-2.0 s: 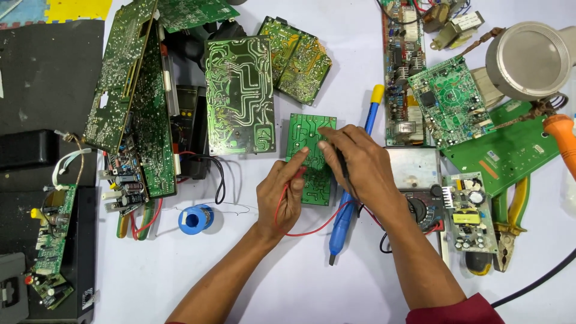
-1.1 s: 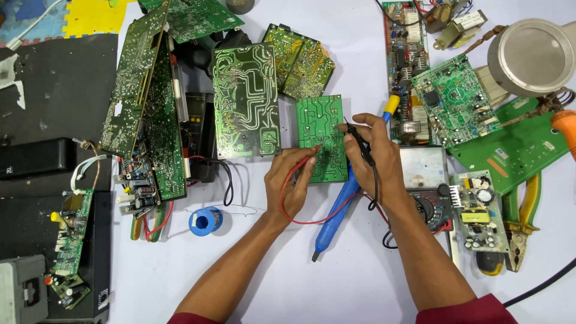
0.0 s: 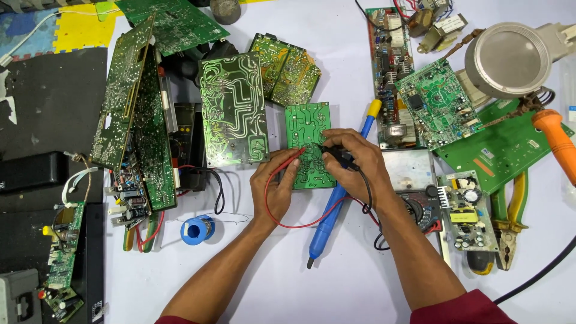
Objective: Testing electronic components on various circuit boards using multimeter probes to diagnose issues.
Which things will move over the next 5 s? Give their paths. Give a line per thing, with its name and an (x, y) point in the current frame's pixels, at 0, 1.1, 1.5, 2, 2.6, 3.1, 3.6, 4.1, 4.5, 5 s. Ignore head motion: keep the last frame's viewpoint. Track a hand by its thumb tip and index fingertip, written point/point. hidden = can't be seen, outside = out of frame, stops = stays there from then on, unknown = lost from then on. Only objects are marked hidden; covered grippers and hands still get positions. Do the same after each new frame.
black multimeter probe: (340, 156) (340, 156) (340, 159) (338, 161) (336, 156) (327, 157) (332, 158) (341, 161) stops
left hand: (297, 161)/(298, 152) (295, 159)/(298, 152) (295, 160)/(298, 154) (297, 162)/(299, 157) (294, 162)/(297, 156) (292, 165)/(295, 159) (291, 163)/(296, 156) (287, 162)/(293, 162) stops
right hand: (324, 153)/(325, 146) (326, 153)/(324, 147) (327, 154)/(324, 150) (325, 159)/(323, 154) (321, 155)/(321, 149) (313, 155)/(316, 148) (316, 155)/(318, 149) (322, 159)/(320, 156) (320, 158)/(319, 153) (322, 161)/(319, 159)

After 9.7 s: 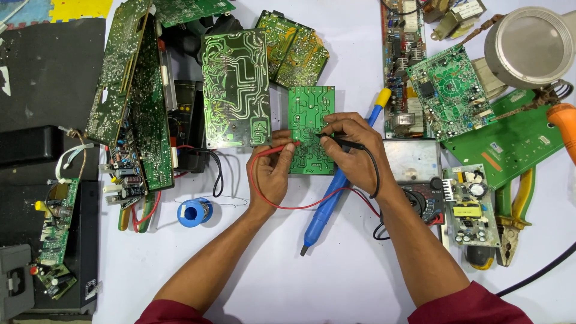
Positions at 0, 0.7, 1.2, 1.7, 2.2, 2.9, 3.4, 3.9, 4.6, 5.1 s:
red multimeter probe: (279, 148) (279, 148) (276, 147) (277, 149) (277, 148) (277, 148) (276, 148) (278, 148) (329, 196) (322, 217)
black multimeter probe: (344, 142) (340, 145) (338, 148) (338, 148) (338, 147) (340, 147) (340, 150) (368, 140) (397, 182) (378, 171)
analog multimeter: (413, 182) (413, 182) (413, 182) (413, 182) (413, 182) (413, 182) (413, 182) (413, 182) (407, 183) (362, 179)
blue desoldering pump with yellow cap: (341, 176) (341, 176) (341, 176) (341, 176) (341, 176) (341, 176) (341, 176) (341, 176) (341, 176) (324, 174)
left hand: (290, 147)/(291, 144) (292, 145)/(294, 141) (288, 144)/(290, 139) (289, 145)/(291, 144) (290, 144)/(293, 144) (289, 144)/(292, 142) (290, 144)/(293, 143) (290, 145)/(292, 144) (337, 194)/(334, 184) (325, 202)/(319, 158)
right hand: (322, 137)/(322, 133) (321, 142)/(321, 134) (319, 145)/(321, 138) (319, 146)/(320, 138) (319, 145)/(319, 138) (320, 144)/(320, 137) (322, 148)/(320, 143) (353, 122)/(349, 105) (373, 175)/(425, 144) (340, 173)/(379, 139)

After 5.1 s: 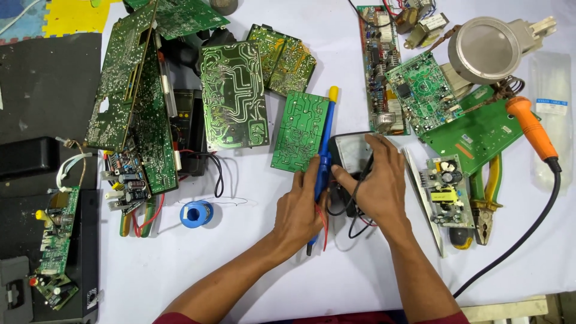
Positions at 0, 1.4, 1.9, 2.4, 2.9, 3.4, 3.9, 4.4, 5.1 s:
small green circuit board: (301, 132) (298, 123) (297, 118) (295, 119) stops
red multimeter probe: (320, 209) (282, 165) (291, 171) (281, 162) (280, 164) (276, 164) (279, 161) (278, 163) (273, 154)
black multimeter probe: (369, 164) (305, 154) (315, 143) (316, 141) (315, 143) (319, 148) (318, 147) (311, 161) (313, 143)
analog multimeter: (355, 173) (353, 109) stops
left hand: (323, 196)/(315, 155) (290, 154)/(294, 144) (300, 157)/(301, 137) (286, 150)/(289, 138) (291, 150)/(287, 130) (285, 154)/(283, 137) (285, 156)/(284, 133) (286, 160)/(280, 136) (281, 149)/(278, 137)
right hand: (335, 168)/(368, 135) (295, 138)/(290, 130) (302, 130)/(303, 119) (304, 129)/(305, 124) (299, 132)/(297, 124) (302, 134)/(299, 132) (305, 133)/(303, 129) (293, 149)/(290, 144) (300, 133)/(298, 125)

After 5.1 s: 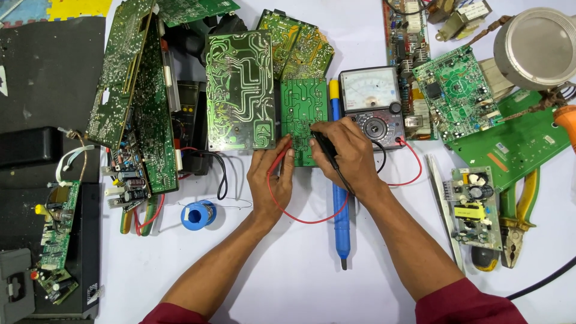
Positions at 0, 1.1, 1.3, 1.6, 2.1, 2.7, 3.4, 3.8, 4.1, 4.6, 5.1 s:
right hand: (312, 137)/(310, 128) (313, 141)/(311, 138) (314, 141)/(313, 138) (312, 144)/(311, 144) (314, 141)/(313, 139) (313, 142)/(312, 139) (312, 145)/(311, 144) stops

